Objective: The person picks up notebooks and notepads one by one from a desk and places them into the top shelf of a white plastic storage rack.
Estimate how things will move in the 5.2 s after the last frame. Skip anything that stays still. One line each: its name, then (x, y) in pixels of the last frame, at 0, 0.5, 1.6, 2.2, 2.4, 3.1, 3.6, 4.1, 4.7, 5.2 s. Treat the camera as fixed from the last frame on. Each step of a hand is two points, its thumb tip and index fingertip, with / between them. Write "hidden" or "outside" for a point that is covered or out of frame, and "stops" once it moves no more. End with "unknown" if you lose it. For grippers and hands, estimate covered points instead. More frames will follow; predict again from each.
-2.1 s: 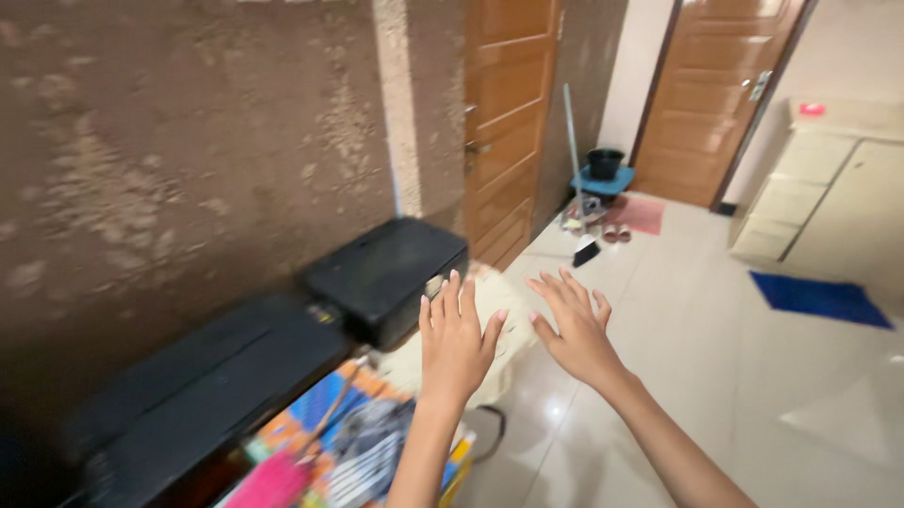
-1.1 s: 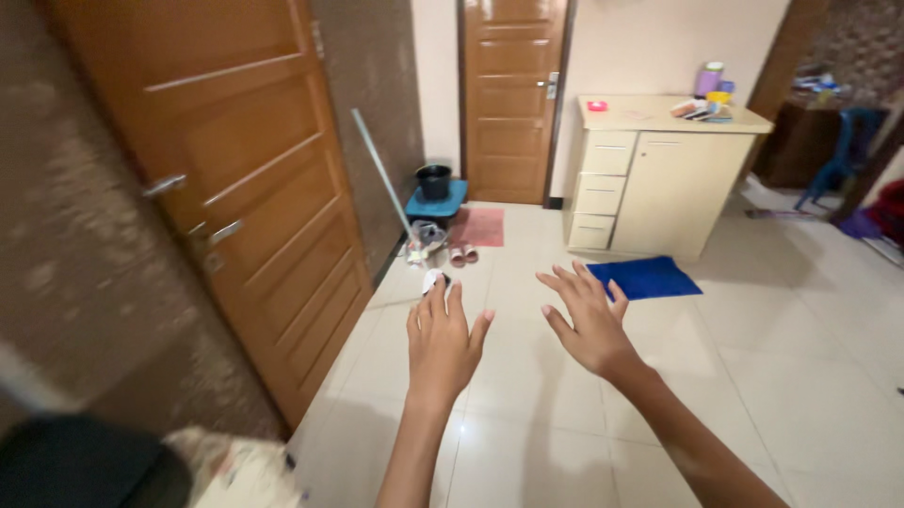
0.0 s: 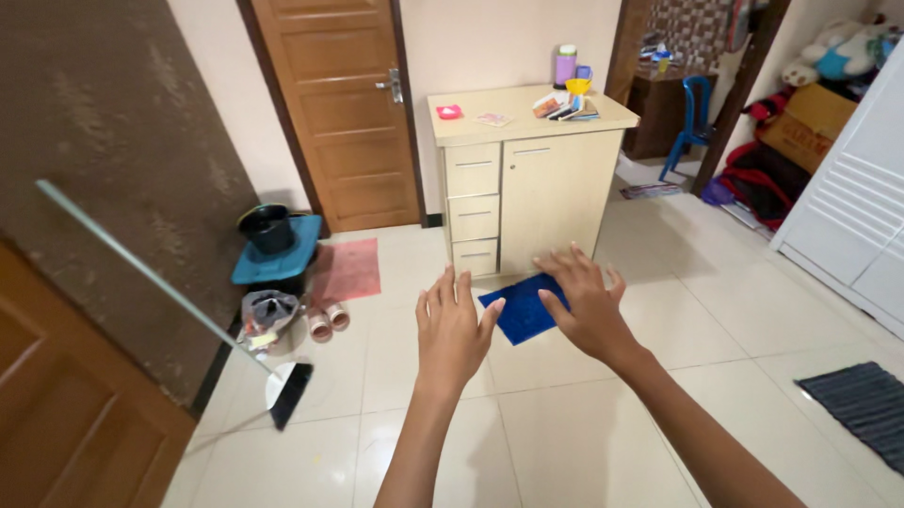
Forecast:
orange receipt pad with green label: (545, 106) (545, 106) (545, 106) (545, 106) (545, 106) (552, 111) (541, 104) (538, 104) (508, 139) (485, 170)
left hand: (499, 305)/(463, 273) (478, 219)/(454, 198) (533, 159)/(518, 143) (548, 159)/(537, 149) (550, 161)/(540, 156) (547, 166)/(538, 162) (526, 148)/(513, 140) (526, 152)/(501, 133) (507, 181)/(474, 163) (495, 204)/(462, 194)
right hand: (544, 298)/(541, 264) (519, 226)/(518, 202) (565, 157)/(565, 143) (573, 152)/(574, 136) (569, 149)/(573, 137) (560, 152)/(562, 151) (541, 151)/(540, 147) (531, 153)/(518, 127) (508, 180)/(480, 149) (496, 200)/(452, 173)

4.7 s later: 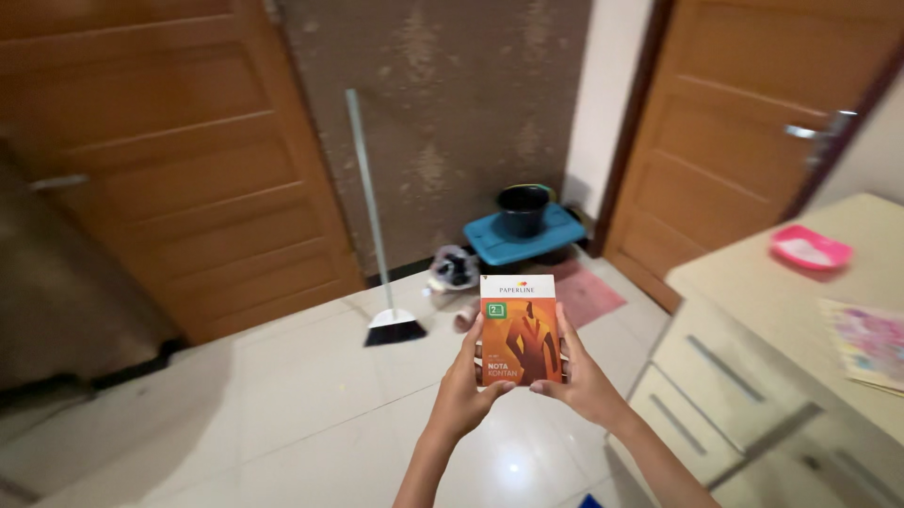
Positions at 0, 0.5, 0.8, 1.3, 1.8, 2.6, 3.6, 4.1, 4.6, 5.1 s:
orange receipt pad with green label: (520, 332) (395, 336) (338, 342) (236, 313) (140, 323) outside outside outside outside outside
left hand: (514, 388)/(479, 313) (404, 392)/(356, 332) (355, 395)/(296, 346) (257, 362)/(189, 324) (169, 367)/(85, 337) outside outside outside outside outside
right hand: (527, 389)/(560, 303) (417, 389)/(430, 298) (372, 390)/(370, 298) (277, 354)/(268, 273) (190, 355)/(173, 279) outside outside outside outside outside

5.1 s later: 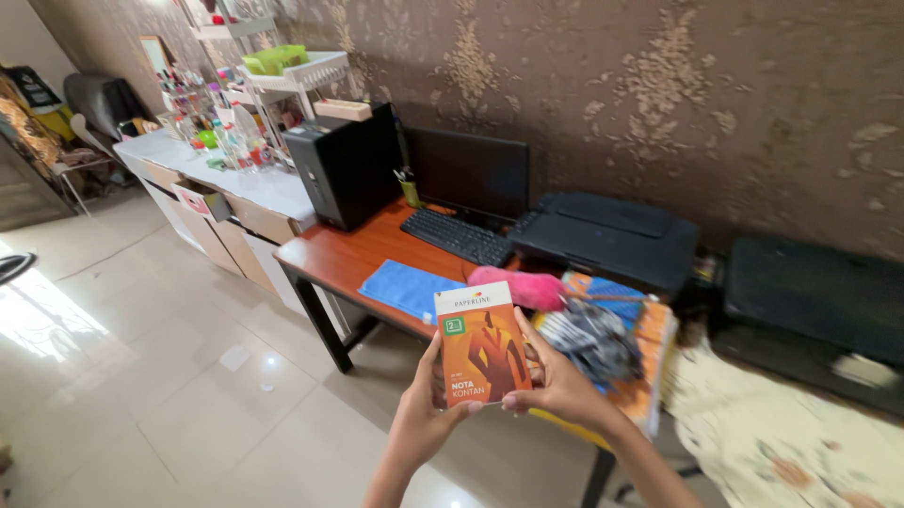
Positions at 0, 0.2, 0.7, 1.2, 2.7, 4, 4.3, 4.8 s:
orange receipt pad with green label: (482, 346) (445, 307) (366, 261) (305, 221) (274, 93) (325, 88) (325, 90) (296, 79)
left hand: (481, 404)/(439, 332) (443, 361)/(408, 299) (363, 303)/(340, 257) (299, 257)/(286, 216) (278, 119)/(278, 100) (334, 105)/(333, 107) (333, 102)/(333, 104) (300, 95)/(298, 85)
right hand: (506, 401)/(518, 310) (465, 359)/(481, 280) (381, 300)/(402, 242) (313, 252)/(340, 206) (278, 114)/(288, 96) (336, 91)/(340, 90) (333, 87)/(338, 88) (313, 101)/(314, 92)

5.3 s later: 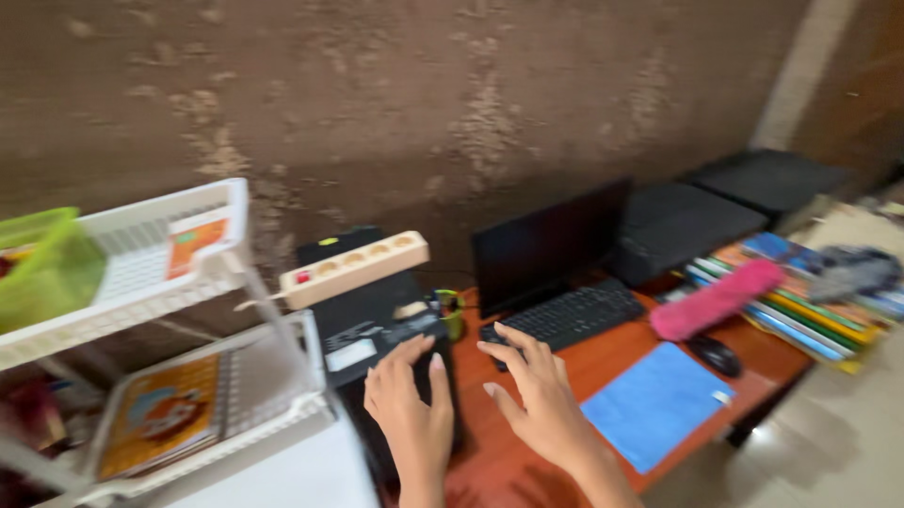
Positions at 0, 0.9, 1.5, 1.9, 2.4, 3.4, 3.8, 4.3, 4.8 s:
left hand: (437, 362)/(425, 342) (817, 416)/(807, 380) (844, 327)/(829, 297) (858, 297)/(847, 274) outside outside outside outside outside
right hand: (491, 388)/(487, 346) (886, 490)/outside outside outside outside outside outside outside outside

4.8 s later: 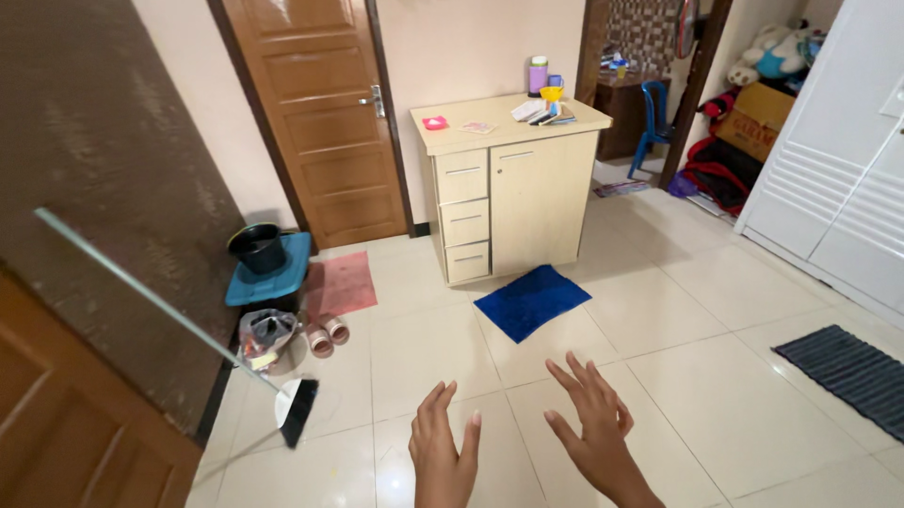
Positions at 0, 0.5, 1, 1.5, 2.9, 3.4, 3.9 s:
left hand: (475, 416)/(449, 383) (429, 298)/(415, 278) (417, 275)/(404, 257) (449, 220)/(440, 209) (492, 167)/(484, 163) (513, 159)/(505, 157) (527, 158)/(516, 158)
right hand: (546, 416)/(551, 363) (477, 304)/(484, 270) (466, 269)/(472, 243) (489, 221)/(495, 199) (523, 164)/(530, 149) (538, 145)/(541, 133) (530, 150)/(530, 140)

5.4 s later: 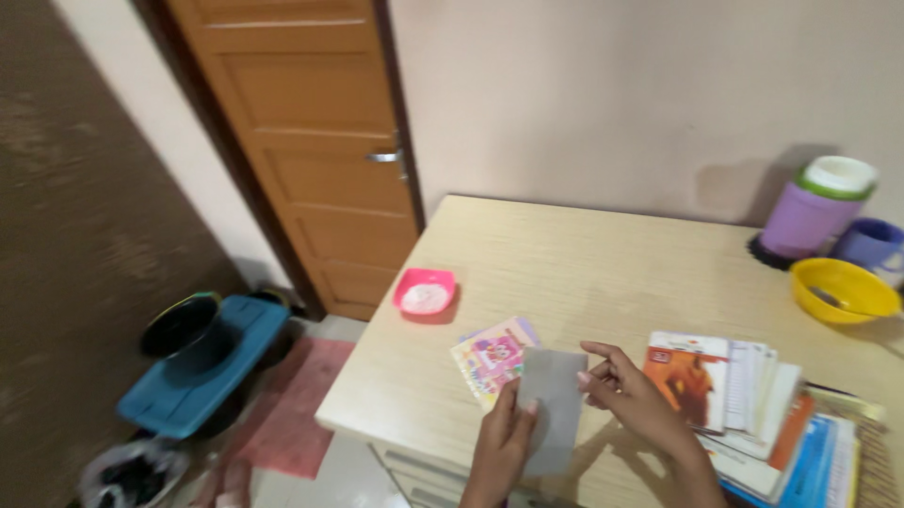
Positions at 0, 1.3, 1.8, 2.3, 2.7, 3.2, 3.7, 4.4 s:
orange receipt pad with folded-back cover: (551, 409) outside outside outside outside outside outside outside
left hand: (533, 407)/(535, 385) outside outside outside outside outside outside unknown
right hand: (584, 380)/(581, 354) outside outside outside outside outside outside outside

